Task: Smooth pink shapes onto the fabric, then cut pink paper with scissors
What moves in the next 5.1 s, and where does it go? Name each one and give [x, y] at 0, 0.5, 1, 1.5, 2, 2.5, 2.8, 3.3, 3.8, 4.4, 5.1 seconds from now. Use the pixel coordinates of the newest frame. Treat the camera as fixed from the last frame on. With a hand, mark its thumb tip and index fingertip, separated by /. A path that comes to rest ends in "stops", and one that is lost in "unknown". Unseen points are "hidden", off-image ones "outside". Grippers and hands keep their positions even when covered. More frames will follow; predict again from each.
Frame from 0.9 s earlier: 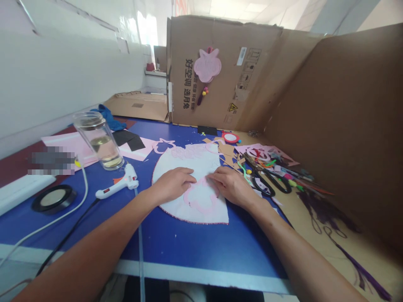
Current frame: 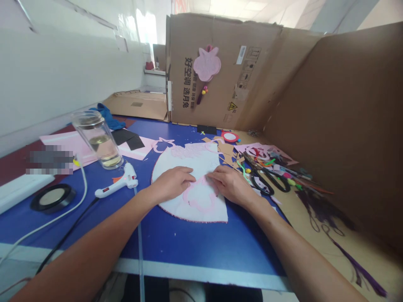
right hand: [212, 178]/[206, 180] [212, 178]/[206, 180] [212, 178]/[206, 180] [211, 178]/[206, 179] [212, 179]/[207, 179] [212, 179]/[207, 179] [212, 179]/[207, 179] [212, 179]/[207, 179] [213, 178]/[206, 178] [211, 184]/[200, 183] [209, 186]/[197, 185]

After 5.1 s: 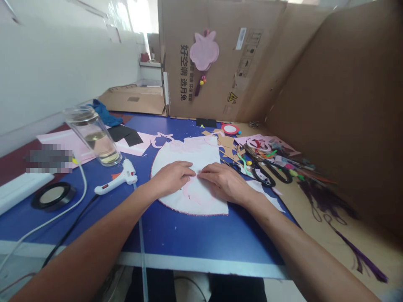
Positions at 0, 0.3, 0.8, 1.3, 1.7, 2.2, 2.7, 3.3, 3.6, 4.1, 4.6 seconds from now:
left hand: [188, 176]/[195, 176] [188, 176]/[196, 176] [189, 177]/[196, 176] [181, 169]/[194, 168] [179, 174]/[193, 176] [180, 175]/[192, 179] [187, 174]/[192, 174] [187, 178]/[191, 177] [187, 178]/[191, 179] [189, 168]/[192, 168] [190, 177]/[199, 181]

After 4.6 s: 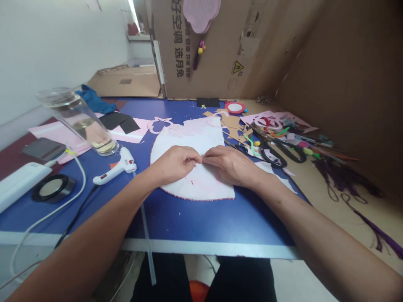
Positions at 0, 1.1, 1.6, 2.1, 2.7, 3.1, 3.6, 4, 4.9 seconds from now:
left hand: [191, 162]/[201, 166] [183, 167]/[191, 175] [184, 168]/[188, 176] [185, 169]/[190, 176] [205, 179]/[205, 169] [210, 181]/[205, 168] stops
right hand: [213, 164]/[200, 165] [214, 164]/[200, 166] [215, 165]/[200, 165] [222, 152]/[208, 152] [225, 150]/[215, 153] [228, 150]/[215, 152] [226, 151]/[214, 153] [226, 152]/[213, 154] [213, 158]/[207, 159]

